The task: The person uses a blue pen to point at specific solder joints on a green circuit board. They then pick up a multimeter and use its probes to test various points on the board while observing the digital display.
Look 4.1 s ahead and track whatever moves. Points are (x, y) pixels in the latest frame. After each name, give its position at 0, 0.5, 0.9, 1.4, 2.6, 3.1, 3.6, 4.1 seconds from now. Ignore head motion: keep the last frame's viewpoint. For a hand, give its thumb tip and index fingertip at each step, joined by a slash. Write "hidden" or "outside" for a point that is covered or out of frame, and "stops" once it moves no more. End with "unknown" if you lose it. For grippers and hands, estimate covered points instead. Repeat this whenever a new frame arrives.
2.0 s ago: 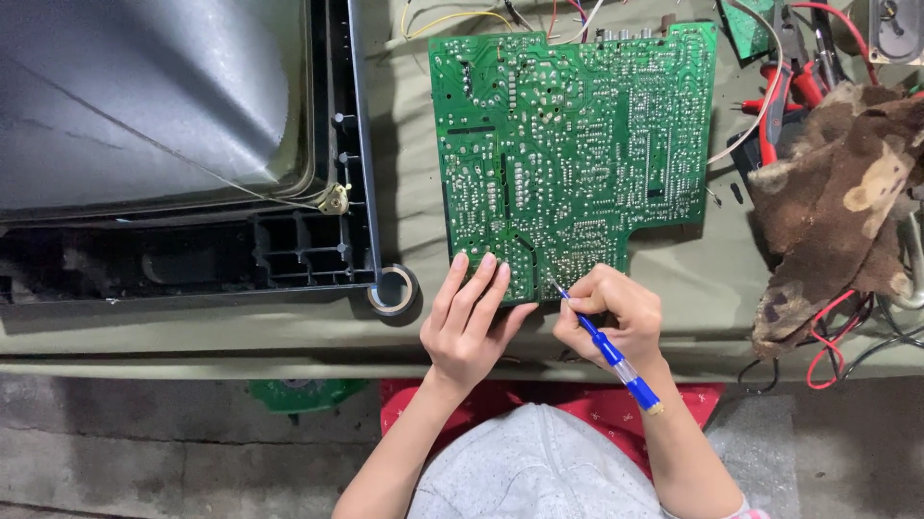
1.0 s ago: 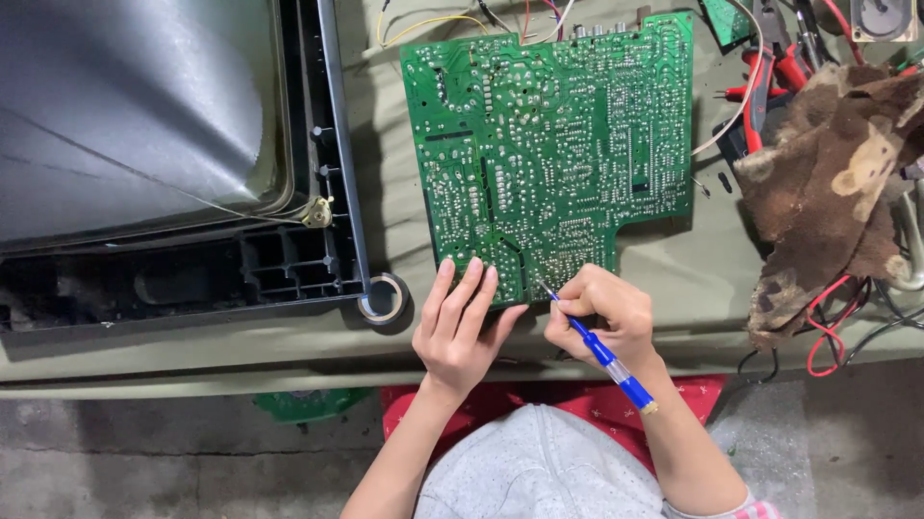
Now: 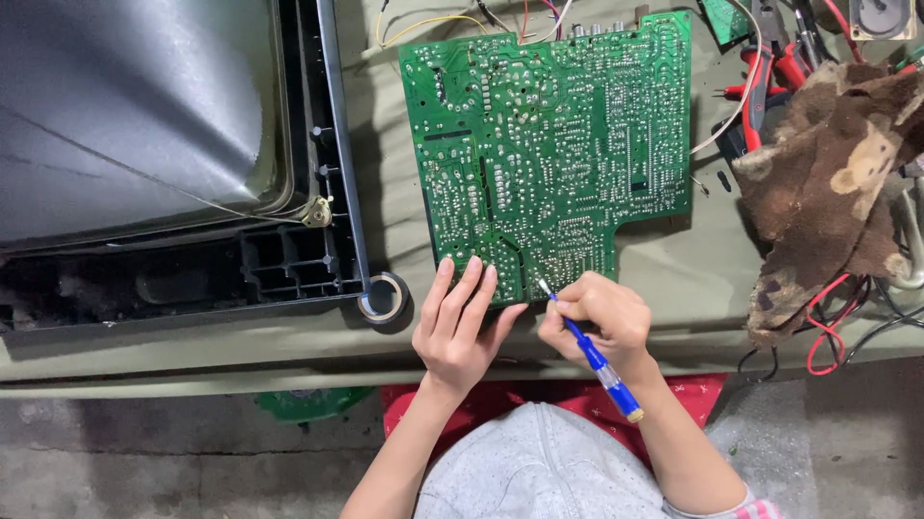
blue pen-like tester screwdriver: (593, 355) (597, 351) (598, 351) (603, 357) (591, 398) (599, 375) (606, 353) (612, 332)
right hand: (554, 295)/(565, 319) (554, 293)/(567, 316) (556, 291)/(568, 315) (565, 294)/(574, 317) (560, 338)/(555, 329) unknown

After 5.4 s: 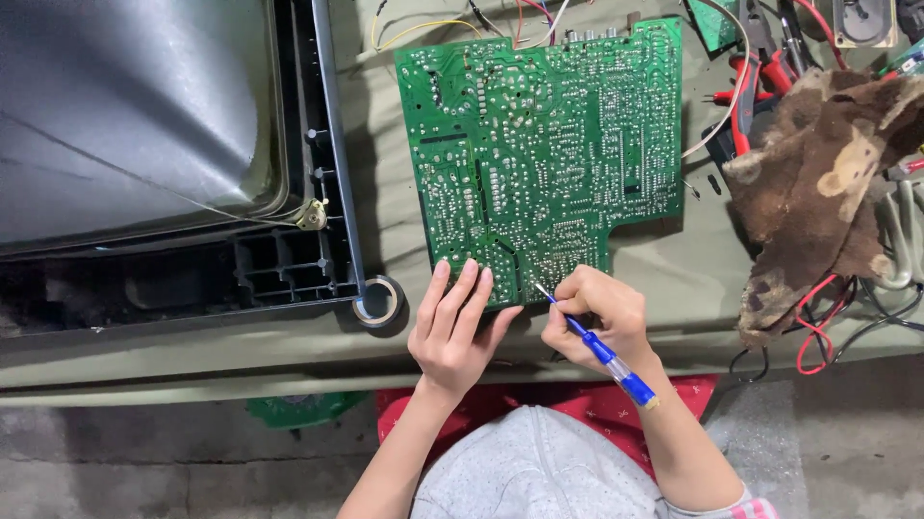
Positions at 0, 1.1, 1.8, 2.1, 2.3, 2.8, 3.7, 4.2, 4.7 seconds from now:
blue pen-like tester screwdriver: (599, 347) (609, 342) (607, 342) (605, 341) (605, 342) (631, 339) (684, 390) (866, 183) outside
brown patterned cloth: (811, 190) (811, 190) (811, 190) (811, 190) (811, 190) (811, 190) (811, 190) (891, 111) outside
left hand: (520, 300)/(490, 273) (521, 300)/(491, 273) (521, 300)/(491, 273) (520, 300)/(491, 273) (520, 300)/(491, 273) (511, 312)/(474, 277) (506, 324)/(427, 271) (502, 321)/(421, 263) (504, 322)/(424, 263)
right hand: (548, 300)/(563, 319) (559, 294)/(571, 313) (556, 293)/(567, 312) (555, 291)/(567, 312) (555, 293)/(568, 312) (582, 294)/(595, 296) (682, 316)/(662, 328) (844, 163)/(897, 167) outside

